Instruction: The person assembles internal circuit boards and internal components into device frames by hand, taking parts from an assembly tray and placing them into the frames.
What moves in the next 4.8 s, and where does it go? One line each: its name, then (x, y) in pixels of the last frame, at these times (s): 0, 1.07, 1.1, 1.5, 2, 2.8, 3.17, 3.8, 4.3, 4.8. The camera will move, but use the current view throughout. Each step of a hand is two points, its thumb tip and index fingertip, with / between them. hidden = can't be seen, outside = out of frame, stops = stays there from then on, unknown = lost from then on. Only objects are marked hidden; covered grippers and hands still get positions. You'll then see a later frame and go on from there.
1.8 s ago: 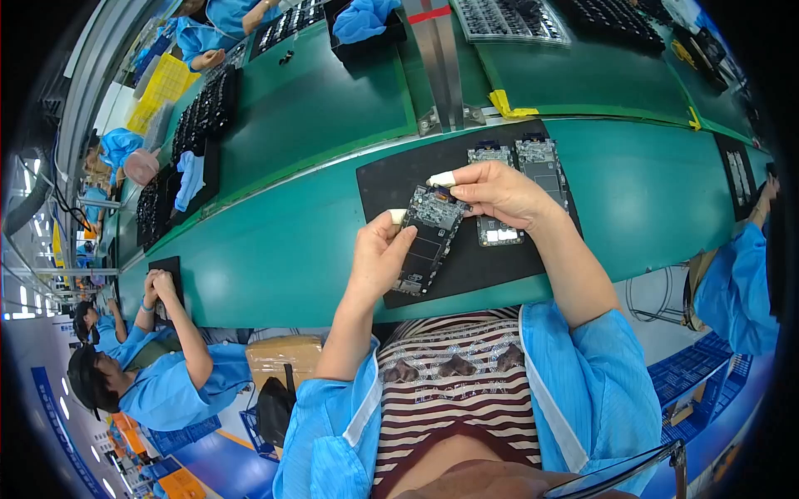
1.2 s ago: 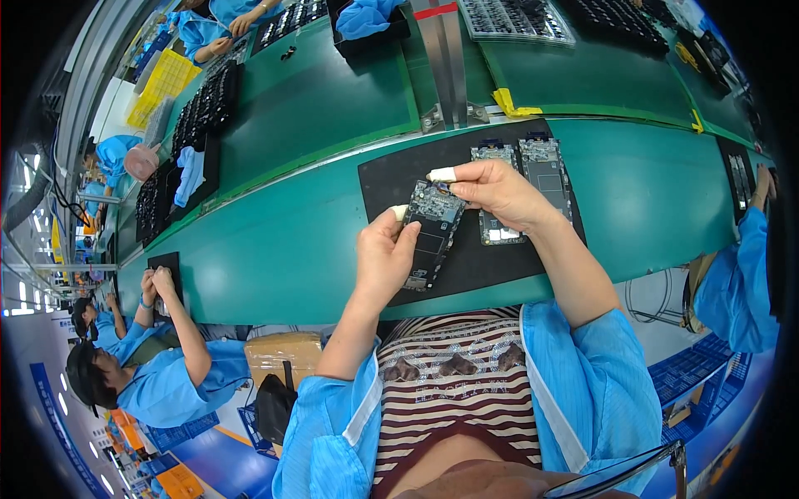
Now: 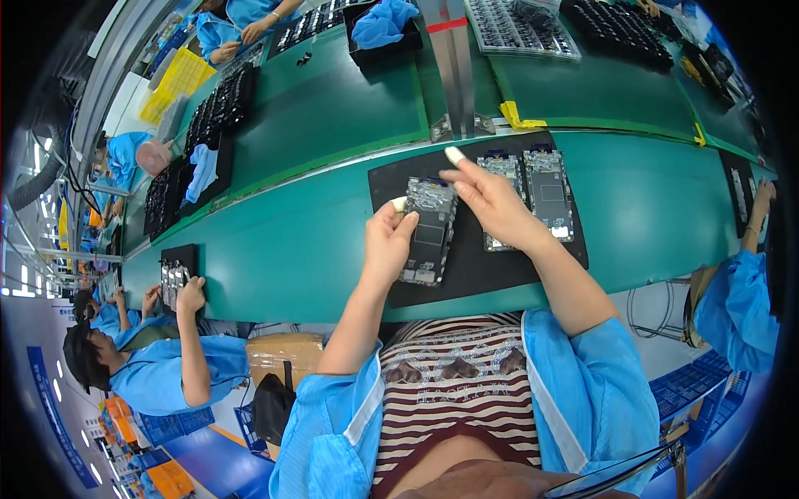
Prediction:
black foam tray: (477, 220) (591, 195) (602, 197) (646, 196) stops
phone frame with circuit board: (428, 232) (569, 192) (580, 191) (641, 193) stops
black foam tray: (181, 279) (181, 279) (181, 279) (252, 286) (349, 248) (375, 236) stops
phone frame with circuit board: hidden (273, 282) (273, 282) (268, 288) (382, 242) (394, 211) (426, 251) (430, 249) stops
phone frame with circuit board: hidden (246, 272) (246, 272) (239, 281) (338, 247) (354, 234) stops
phone frame with circuit board: hidden (227, 258) (227, 258) (222, 266) (302, 243) (320, 232) stops
left hand: (417, 215)/(421, 207) (413, 236)/(389, 206) (407, 239)/(378, 208) (356, 247)/(320, 243) (510, 227)/(477, 185) (391, 217)/(386, 221) (420, 235)/(428, 231) (417, 238)/(420, 233) (418, 239)/(421, 235) (423, 234)/(421, 235)
right hand: (458, 186)/(452, 154) (515, 217)/(513, 194) (531, 210)/(529, 190) (588, 198)/(590, 170) (470, 162)/(456, 134) (471, 167)/(462, 146) (450, 196)/(430, 202) (449, 203)/(432, 206) stops

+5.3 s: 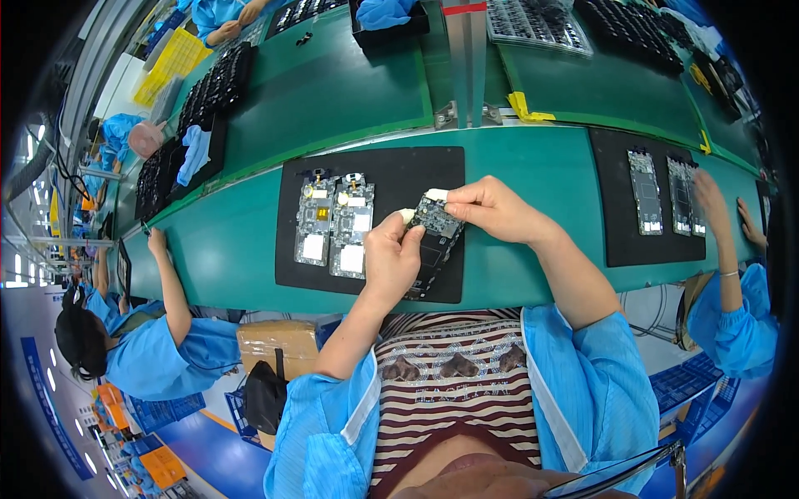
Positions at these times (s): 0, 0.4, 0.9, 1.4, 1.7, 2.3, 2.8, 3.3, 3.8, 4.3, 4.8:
phone frame with circuit board: (431, 245) (434, 224) stops
phone frame with circuit board: (352, 226) (352, 226) (349, 218) (399, 247) (421, 256) (423, 252) (428, 247) (426, 250) (408, 248) (377, 221) (377, 221)
left hand: (418, 228)/(410, 237) (426, 206)/(421, 195) (369, 214)/(356, 218) (383, 224)/(391, 231) (414, 240)/(422, 225) (413, 241)/(421, 224) (419, 234)/(418, 230) (416, 232)/(409, 239) (402, 227)/(406, 222) (361, 198)/(350, 184) (304, 216)/(285, 214)
right hand: (447, 212)/(448, 221) (465, 171)/(457, 159) (466, 169)/(462, 147) (457, 180)/(437, 168) (448, 202)/(427, 197) (449, 205)/(426, 203) (449, 204)/(427, 199) (447, 218)/(430, 217) (434, 224)/(417, 204) (465, 165)/(450, 148) (477, 158)/(459, 145)

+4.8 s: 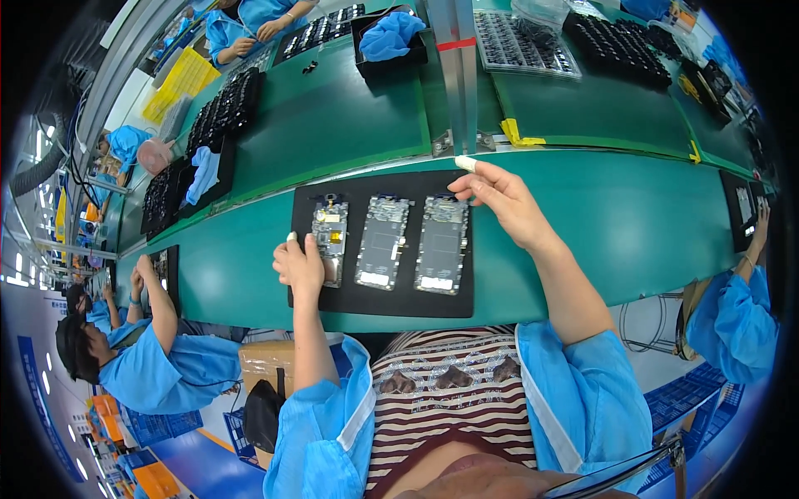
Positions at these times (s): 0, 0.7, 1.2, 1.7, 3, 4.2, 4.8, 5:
black foam tray: (382, 243) (483, 230) stops
phone frame with circuit board: (443, 245) (557, 219) stops
phone frame with circuit board: (382, 242) (502, 226) stops
phone frame with circuit board: (328, 241) (439, 221) (417, 213) (437, 250) (433, 245) (436, 245) (433, 262) (429, 265)
left hand: (309, 238)/(291, 235) (469, 235)/(429, 198) (400, 221)/(393, 208) (421, 246)/(427, 236) (421, 240)/(416, 243) (424, 235)/(421, 238) (422, 249)/(420, 253) (417, 252)/(417, 254)
right hand: (472, 181)/(456, 170) (482, 176)/(477, 157) (476, 180)/(469, 160) (461, 199)/(441, 199) (453, 206)/(438, 196) (454, 201)/(436, 194) (454, 224)/(442, 225) (447, 232)/(436, 230)

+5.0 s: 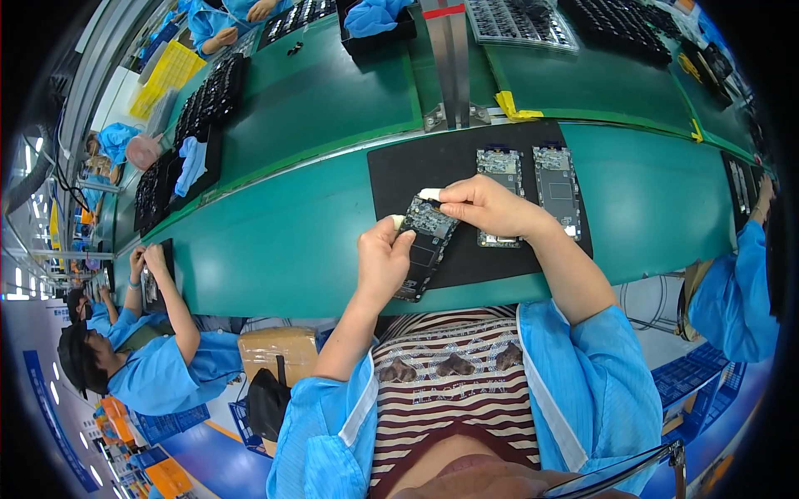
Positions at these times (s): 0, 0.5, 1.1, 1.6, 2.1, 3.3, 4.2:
right hand: (442, 211)/(430, 209) (440, 208)/(424, 200) (444, 201)/(426, 188) (445, 202)/(428, 194) (447, 204)/(430, 198) (442, 190)/(430, 184) (443, 191)/(431, 189)

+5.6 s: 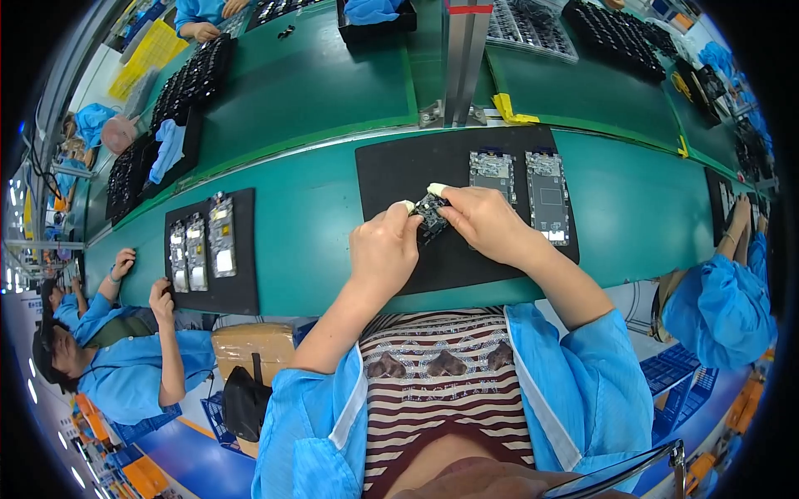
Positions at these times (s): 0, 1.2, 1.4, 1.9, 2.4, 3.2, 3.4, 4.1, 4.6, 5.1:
black foam tray: (466, 210) (466, 210) (466, 210) (466, 210) (466, 210) (629, 217) stops
phone frame with circuit board: (547, 197) (547, 197) (547, 197) (547, 197) (547, 197) (668, 241) stops
phone frame with circuit board: (493, 197) (493, 197) (493, 197) (493, 197) (493, 197) (646, 226) stops
phone frame with circuit board: (422, 226) (428, 229) (429, 231) (431, 224) (431, 203) (618, 209) stops
black foam tray: (215, 253) (215, 253) (215, 253) (215, 253) (215, 253) (215, 253) (255, 241) (394, 228) stops
phone frame with circuit board: (178, 256) (178, 256) (178, 256) (178, 256) (178, 256) (178, 256) (231, 240) (362, 233) (338, 223) (312, 228)
phone frame with circuit board: (196, 252) (196, 252) (196, 252) (196, 252) (196, 252) (196, 252) (269, 218) (439, 214) (443, 212) (438, 216)
phone frame with circuit board: (222, 236) (222, 236) (222, 236) (222, 236) (222, 236) (222, 236) (311, 185) (481, 194) (473, 192) (473, 192)
left hand: (415, 218)/(406, 223) (426, 226)/(415, 234) (428, 228)/(417, 236) (427, 207)/(418, 205) (398, 201)/(371, 183) (222, 215)/(207, 217) (204, 230)/(198, 240) (391, 225)/(334, 196) (382, 230)/(349, 196) (351, 222)/(341, 218)
right hand: (444, 211)/(437, 190) (455, 221)/(458, 213) (456, 225)/(457, 213) (455, 198)/(454, 176) (434, 260)/(425, 237) (583, 204)/(580, 190) (546, 199)/(548, 178) (511, 205)/(519, 174) (504, 210)/(516, 176) (447, 214)/(442, 181)

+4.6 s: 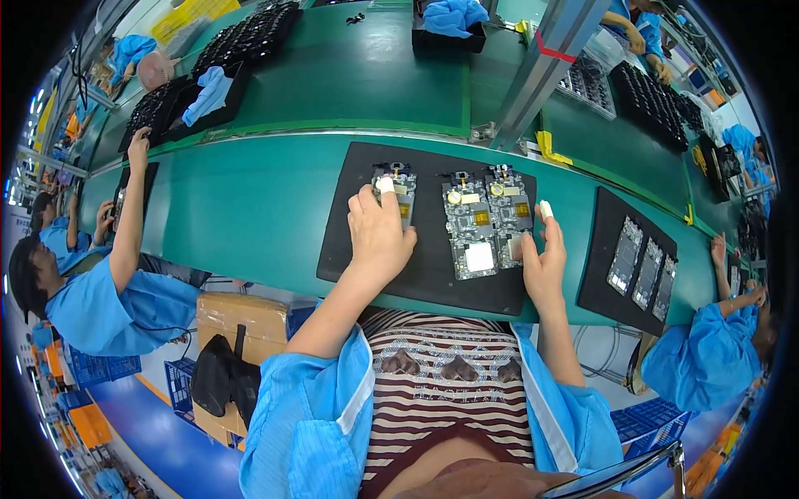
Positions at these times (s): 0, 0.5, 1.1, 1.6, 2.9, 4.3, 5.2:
phone frame with circuit board: (395, 205) (382, 199) (416, 262) (415, 265) (421, 262) (424, 254) (361, 209)
phone frame with circuit board: (469, 226) (467, 227) (467, 223) (467, 223) (467, 223) (467, 223) (438, 230)
left hand: (408, 229)/(386, 188) (383, 213)/(374, 207) (410, 255)/(415, 244) (406, 253)/(408, 248) (413, 251)/(408, 253) (416, 242)/(414, 240) (427, 231)/(416, 199)
right hand: (526, 236)/(542, 208) (479, 227)/(482, 195) (446, 229)/(433, 210) (454, 232)/(435, 227) (458, 226)/(444, 214) (464, 253)/(440, 235) (461, 277)/(461, 236)

